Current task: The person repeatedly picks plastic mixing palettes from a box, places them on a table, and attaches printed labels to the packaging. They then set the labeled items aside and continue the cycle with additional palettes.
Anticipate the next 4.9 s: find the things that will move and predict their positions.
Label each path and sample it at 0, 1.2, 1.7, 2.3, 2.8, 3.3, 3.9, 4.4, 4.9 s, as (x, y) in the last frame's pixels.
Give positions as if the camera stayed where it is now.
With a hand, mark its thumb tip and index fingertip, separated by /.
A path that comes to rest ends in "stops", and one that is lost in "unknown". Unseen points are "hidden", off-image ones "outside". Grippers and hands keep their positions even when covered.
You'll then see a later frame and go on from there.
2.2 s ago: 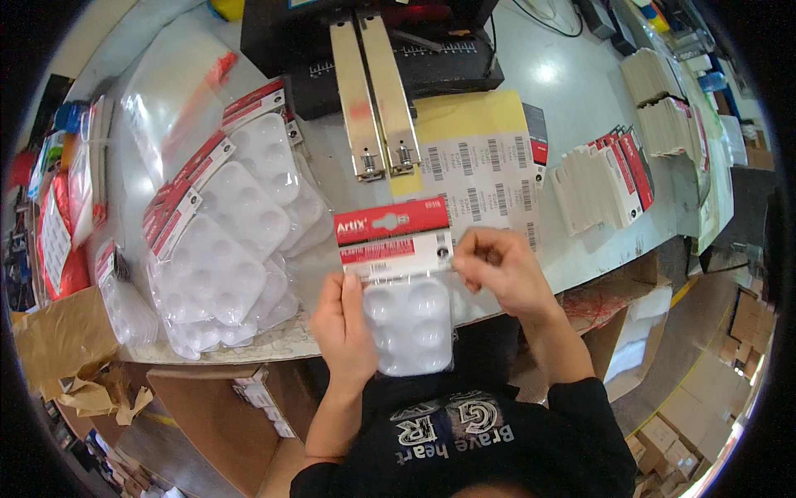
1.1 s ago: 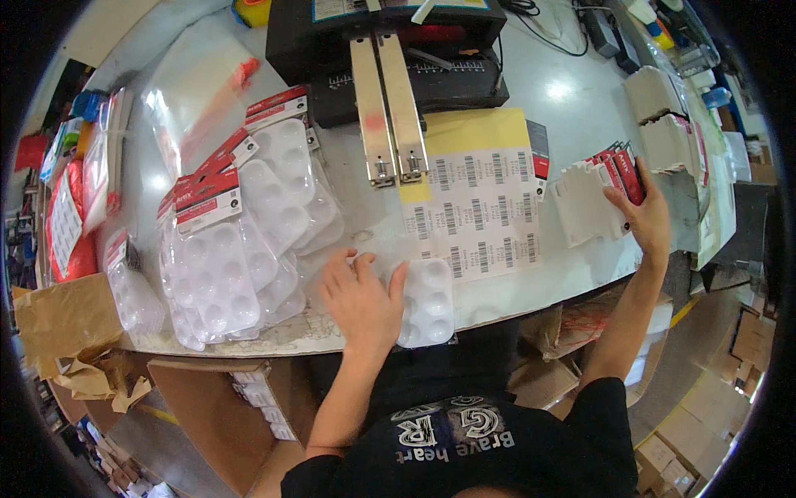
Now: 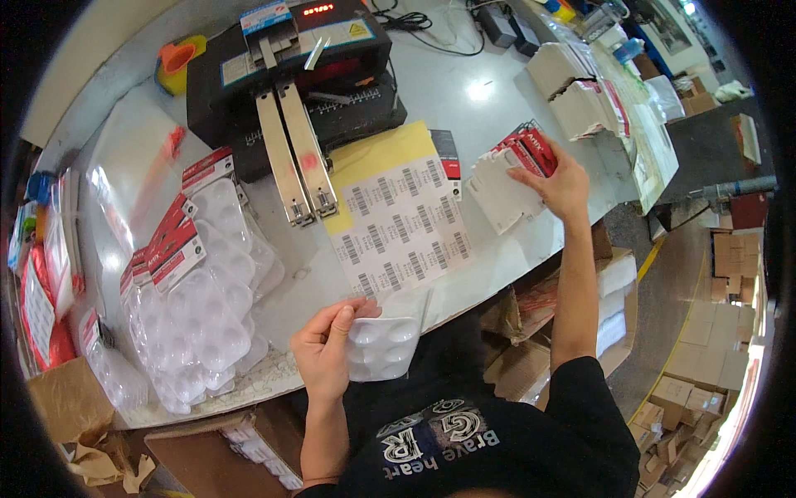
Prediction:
white six-well palette in clear bag: (381, 346) (358, 339) (357, 337) (339, 280) (253, 325) (209, 315) stops
red Artix header card: (537, 152) (335, 266) (339, 265) (303, 208) (199, 272) (175, 254) stops
left hand: (348, 308)/(359, 300) (302, 303)/(315, 298) (302, 301)/(315, 297) (280, 243)/(294, 254) (245, 313)/(209, 303) (284, 350)/(259, 336) (282, 428)/(246, 441) (295, 449)/(282, 440) (299, 453)/(287, 444)
right hand: (514, 173)/(544, 139) (398, 279)/(396, 282) (395, 278)/(392, 279) (358, 212)/(355, 219) (361, 272)/(359, 279) outside (403, 496)/(400, 486) (363, 385)/(358, 375) (355, 328)/(359, 327)

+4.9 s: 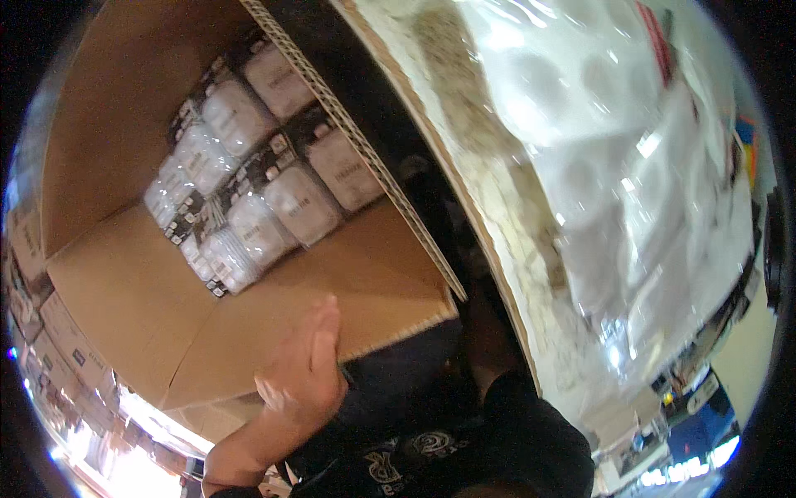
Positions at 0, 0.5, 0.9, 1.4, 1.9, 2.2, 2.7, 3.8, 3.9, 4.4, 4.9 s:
white six-well palette in clear bag: hidden hidden hidden (417, 273) (387, 327) (408, 348) (461, 397) (554, 439) (562, 440) (562, 439) (567, 427)
red Artix header card: hidden hidden hidden hidden hidden hidden hidden (619, 417) (619, 417) (621, 418) (627, 437)
left hand: (326, 340)/(331, 310) (371, 345)/(367, 317) (369, 326)/(362, 299) (340, 304)/(342, 294) (304, 290)/(286, 290) (288, 290)/(268, 276) (493, 397)/(492, 374) (587, 410)/(583, 399) (597, 411)/(593, 400) (598, 410)/(590, 401) (601, 400)/(593, 390)
right hand: (448, 267)/(444, 267) (433, 262)/(429, 263) (443, 254)/(438, 254) (432, 281)/(423, 278) (405, 306)/(393, 308) (442, 291)/(427, 292) (480, 401)/(467, 390) (616, 415)/(625, 418) (617, 414)/(626, 418) (616, 414)/(627, 419) (626, 432)/(633, 432)

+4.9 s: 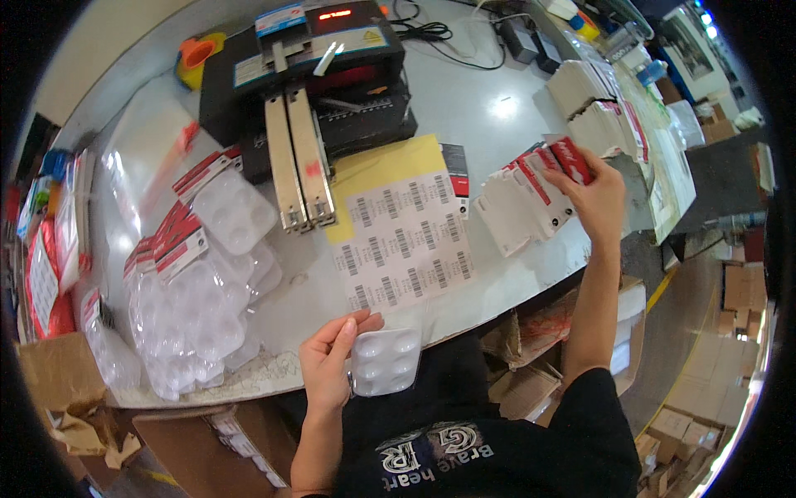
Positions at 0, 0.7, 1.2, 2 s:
red Artix header card: (570, 163) (546, 170) (556, 204) (390, 289)
right hand: (551, 174)/(566, 148) (533, 204)/(557, 148) (526, 224)/(546, 185) (386, 317)/(387, 275)

